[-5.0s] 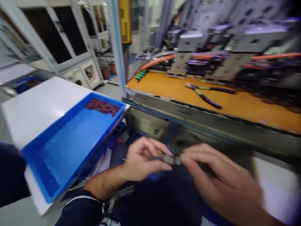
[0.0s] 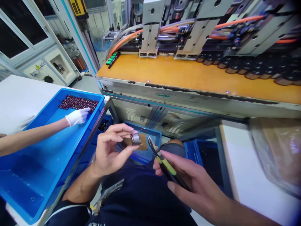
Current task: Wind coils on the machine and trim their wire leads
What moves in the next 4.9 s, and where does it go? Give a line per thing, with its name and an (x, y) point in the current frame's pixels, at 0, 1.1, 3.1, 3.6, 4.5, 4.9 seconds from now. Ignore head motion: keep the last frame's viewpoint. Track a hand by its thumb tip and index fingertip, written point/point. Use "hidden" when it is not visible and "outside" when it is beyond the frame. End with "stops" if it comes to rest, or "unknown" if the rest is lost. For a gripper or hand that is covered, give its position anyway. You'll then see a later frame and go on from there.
copper-wound stator with wire leads: (135, 139) (135, 141) (79, 114) hidden hidden hidden
wire cutters with black and green handles: (165, 163) (157, 162) (149, 71) (154, 54) stops
left hand: (135, 149)/(124, 141) (133, 149)/(125, 142) (82, 115)/(79, 110) unknown
right hand: (167, 178)/(157, 150) (164, 181)/(149, 153) (146, 74)/(149, 70) (281, 127)/(279, 113) outside unknown

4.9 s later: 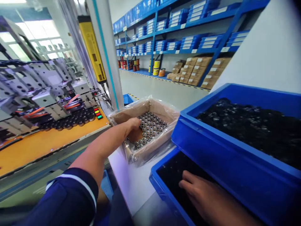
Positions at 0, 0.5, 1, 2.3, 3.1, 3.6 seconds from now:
silver metal stator core: hidden (109, 203) outside outside outside outside
black plastic end cap: hidden (148, 192) outside outside outside outside
right hand: (192, 187)/(181, 192) (155, 194)/(149, 197) outside outside outside outside

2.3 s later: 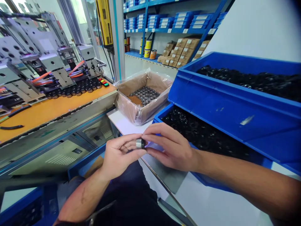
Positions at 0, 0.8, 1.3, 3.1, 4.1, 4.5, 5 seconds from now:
silver metal stator core: (139, 144) (138, 143) (138, 148) (115, 142) (134, 150) (138, 149) (138, 150)
black plastic end cap: hidden hidden hidden (166, 118) (139, 150) (142, 149) (138, 146)
left hand: (147, 154)/(143, 135) (146, 153)/(143, 135) (147, 158)/(145, 140) (123, 149)/(117, 136) (144, 162)/(137, 142) (148, 158)/(138, 141) (146, 158)/(139, 144)
right hand: (146, 147)/(142, 140) (146, 147)/(141, 139) (146, 151)/(142, 145) (145, 129)/(147, 128) (142, 153)/(139, 147) (145, 154)/(140, 146) (145, 151)/(139, 149)

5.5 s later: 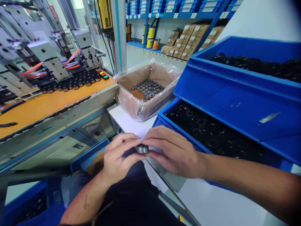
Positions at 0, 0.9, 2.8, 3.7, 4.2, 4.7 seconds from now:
silver metal stator core: (142, 150) (51, 98) hidden hidden hidden hidden
silver metal stator core: hidden hidden hidden (136, 157) (135, 153) (140, 151)
left hand: (145, 157)/(143, 141) (55, 101)/(53, 96) unknown
right hand: (148, 150)/(144, 146) (155, 134)/(148, 131) (183, 122)/(179, 127) (147, 156)/(140, 155) (145, 158)/(139, 152) (144, 157)/(142, 150)

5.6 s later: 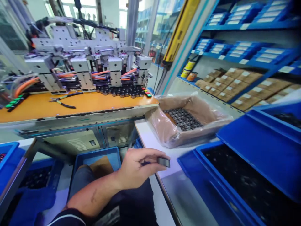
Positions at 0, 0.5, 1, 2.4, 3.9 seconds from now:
silver metal stator core: (164, 162) (157, 155) (167, 162) (196, 188) (127, 109)
left hand: (169, 169)/(168, 158) (162, 163)/(158, 152) (174, 177)/(174, 155) (206, 205)/(206, 181) (133, 114)/(131, 112)

